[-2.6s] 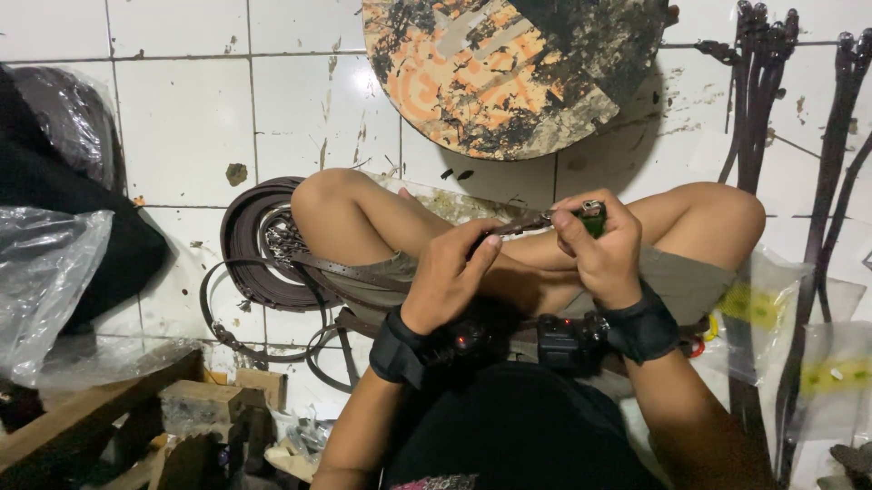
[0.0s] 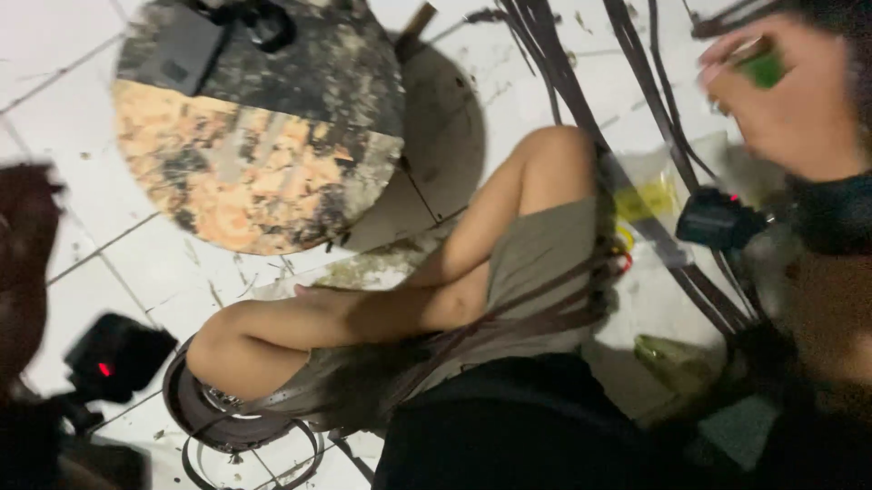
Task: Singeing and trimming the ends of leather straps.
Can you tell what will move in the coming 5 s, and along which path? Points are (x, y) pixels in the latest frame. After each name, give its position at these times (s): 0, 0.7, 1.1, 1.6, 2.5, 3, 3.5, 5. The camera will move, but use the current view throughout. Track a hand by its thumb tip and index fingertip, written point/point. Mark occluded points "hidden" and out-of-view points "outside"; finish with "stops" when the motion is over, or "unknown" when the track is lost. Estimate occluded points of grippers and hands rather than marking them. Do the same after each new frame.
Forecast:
green lighter: (758, 63) (601, 252) (607, 224) (532, 241) (388, 261) (296, 152) stops
red and yellow scissors: (620, 250) (620, 250) (620, 250) hidden hidden hidden (618, 249) (409, 265)
brown leather strap with buckle: hidden (537, 291) (529, 276) (436, 306) (237, 349) (332, 327) (409, 282) (250, 380)
left hand: (146, 268)/(159, 237) (420, 265)/(426, 256) (396, 260)/(401, 251) (412, 243)/(421, 231) (342, 293)/(337, 270) (331, 305)/(332, 287) (334, 297)/(335, 286) (336, 297)/(332, 272)
right hand: (688, 94)/(688, 85) (586, 259)/(585, 244) (589, 227)/(592, 222) (503, 243)/(500, 234) (343, 279)/(343, 262) (369, 175)/(360, 132) (627, 235)/(622, 228) (436, 263)/(411, 242)

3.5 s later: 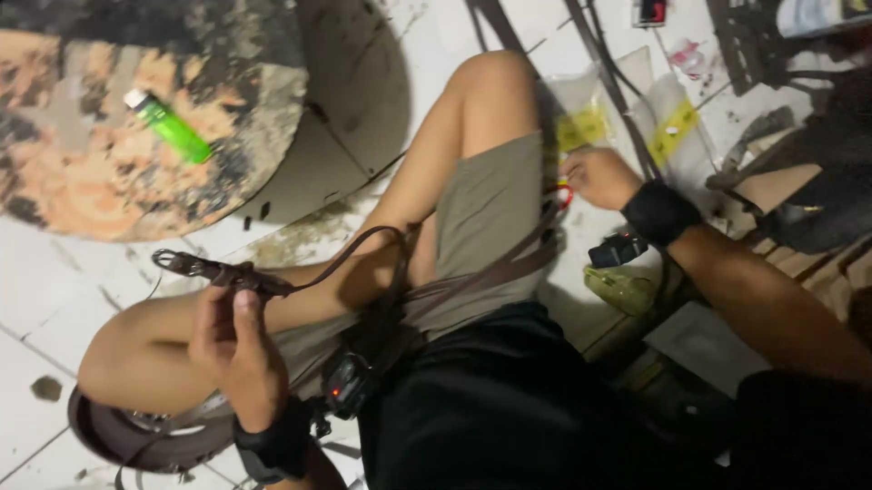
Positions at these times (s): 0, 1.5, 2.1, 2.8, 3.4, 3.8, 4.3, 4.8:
red and yellow scissors: (561, 192) (367, 216) (364, 208) (369, 209) (357, 216) stops
brown leather strap with buckle: (334, 264) (89, 467) (119, 435) (118, 439) (119, 440) (109, 447) (98, 457) (119, 442)
left hand: (244, 292)/(244, 278) (242, 297)/(232, 266) (263, 277)/(273, 249) stops
right hand: (570, 176)/(564, 169) (364, 239)/(325, 218) (357, 227)/(331, 210) (359, 233)/(339, 217) (344, 243)/(321, 220) (342, 242)/(324, 223) (343, 244)/(327, 223) (339, 252)/(317, 225)

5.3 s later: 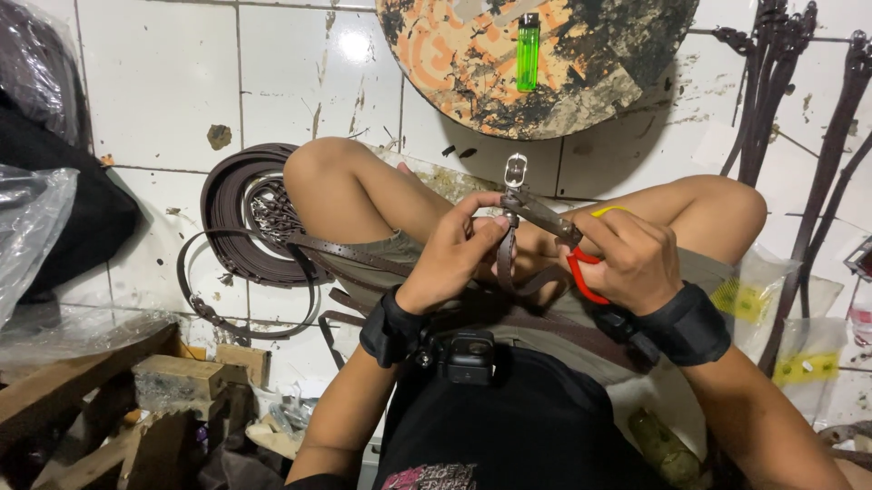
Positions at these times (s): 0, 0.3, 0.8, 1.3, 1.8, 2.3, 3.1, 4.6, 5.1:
red and yellow scissors: (571, 234) (571, 232) (573, 235) (583, 241) (579, 238) (581, 221) (578, 207) (532, 220) (531, 221)
brown leather strap with buckle: (504, 256) (502, 255) (503, 258) (503, 259) (502, 259) (498, 256) (484, 251) (465, 255) (464, 256)
left hand: (503, 221)/(512, 208) (501, 221)/(508, 210) (503, 220)/(508, 213) (507, 218)/(516, 212) (505, 218)/(512, 214) (499, 216)/(506, 210) (484, 209)/(498, 200) (465, 200)/(491, 202) (467, 204)/(496, 191)
right hand: (563, 243)/(577, 223) (570, 241)/(582, 223) (568, 246)/(579, 224) (573, 250)/(587, 232) (574, 251)/(587, 236) (562, 243)/(582, 215) (560, 218)/(579, 198) (538, 233)/(543, 210) (532, 233)/(540, 215)

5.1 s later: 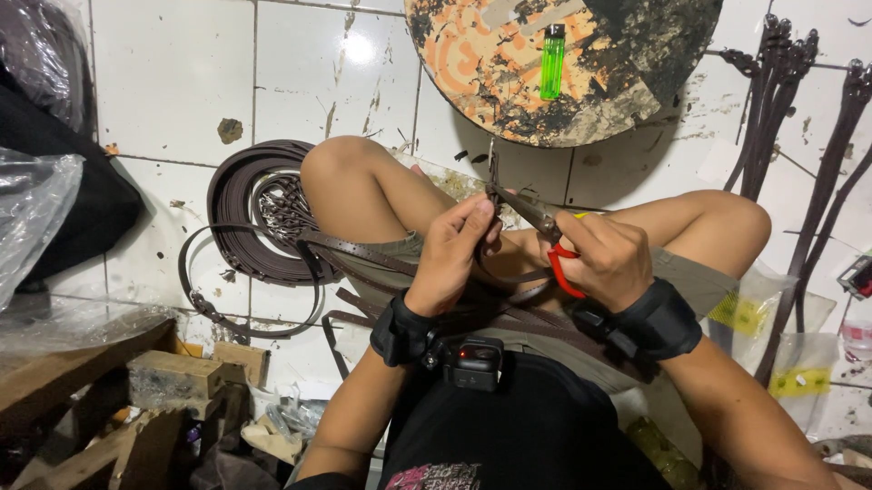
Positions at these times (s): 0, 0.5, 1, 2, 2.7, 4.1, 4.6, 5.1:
green lighter: (552, 63) (552, 63) (552, 63) (552, 63) (547, 80) (570, 214) (568, 193) (574, 216)
red and yellow scissors: (549, 226) (565, 235) (556, 239) (622, 93) (620, 49) stops
brown leather strap with buckle: (481, 259) (485, 257) (491, 257) (492, 262) (485, 257) (516, 212) (520, 217) (520, 218)
left hand: (487, 207)/(514, 196) (488, 208)/(509, 213) (479, 207)/(513, 198) (475, 205)/(486, 194) (477, 207)/(478, 190) (525, 223)/(510, 207) (520, 223)/(528, 212) (521, 219)/(526, 206)
right hand: (548, 239)/(558, 221) (548, 237)/(562, 219) (555, 246)/(562, 227) (615, 131)/(637, 100) (545, 124)/(540, 82) (550, 218)/(548, 196) (557, 207)/(553, 178) (554, 216)/(548, 197)

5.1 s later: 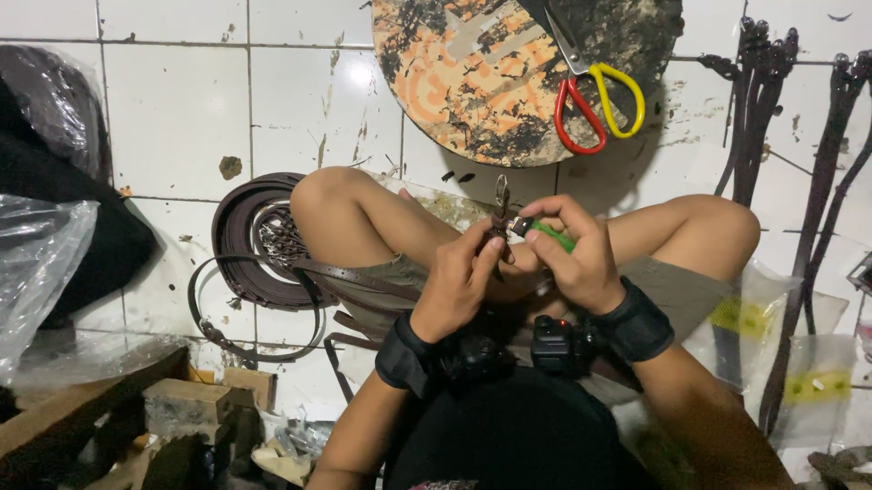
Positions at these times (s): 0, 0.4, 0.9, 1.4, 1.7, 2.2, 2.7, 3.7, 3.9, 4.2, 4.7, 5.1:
green lighter: (548, 234) (547, 240) (546, 239) (542, 241) (540, 225) (550, 210) (541, 231) (535, 238) (535, 237) (535, 238) (553, 226) (539, 230)
left hand: (499, 240)/(505, 226) (495, 237)/(504, 223) (496, 241)/(501, 224) (493, 240)/(501, 224) (490, 239)/(502, 221) (473, 233)/(496, 215) (483, 240)/(490, 217) (486, 238)/(486, 211) (485, 237)/(486, 211) (485, 238)/(487, 213) (474, 233)/(461, 206) (476, 235)/(460, 216)
right hand: (534, 233)/(528, 215) (532, 241)/(525, 223) (532, 240)/(526, 221) (530, 242)/(523, 221) (519, 239)/(526, 191) (538, 220)/(529, 182) (522, 236)/(517, 205) (521, 243)/(520, 224) (523, 241)/(521, 223) (520, 241)/(519, 223) (535, 229)/(521, 203) (526, 236)/(512, 194)

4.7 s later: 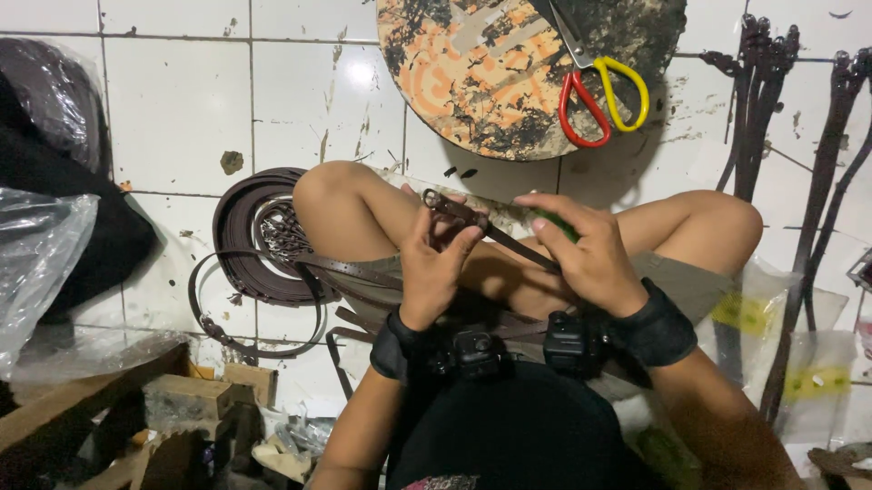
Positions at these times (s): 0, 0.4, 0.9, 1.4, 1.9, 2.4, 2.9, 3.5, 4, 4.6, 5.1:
green lighter: (556, 222) (542, 225) (542, 49) stops
red and yellow scissors: (583, 65) (583, 65) (583, 65) (583, 65) (583, 65) (583, 65) (583, 65) (583, 65) (583, 65) (583, 65) (607, 62)
brown leather strap with buckle: (512, 245) (508, 243) (487, 250) (532, 226) (545, 206) (560, 170) outside hidden hidden hidden hidden
brown leather strap with buckle: hidden hidden hidden hidden hidden hidden hidden (566, 358) (679, 343) (532, 239) (569, 261)
left hand: (477, 229)/(464, 201) (479, 231)/(463, 212) (456, 223)/(447, 205) (537, 247)/(529, 221) (387, 218)/(383, 216) (174, 111)/(174, 122) outside (542, 212)/(546, 210) (591, 228)/(596, 228) (534, 204)/(540, 198) (457, 204)/(471, 195)
right hand: (539, 224)/(524, 198) (529, 232)/(516, 189) (540, 163)/(555, 118) (578, 191)/(573, 180) outside outside outside (672, 374)/(672, 353) (758, 339)/(766, 317) (553, 273)/(543, 257) (577, 114)/(581, 79)

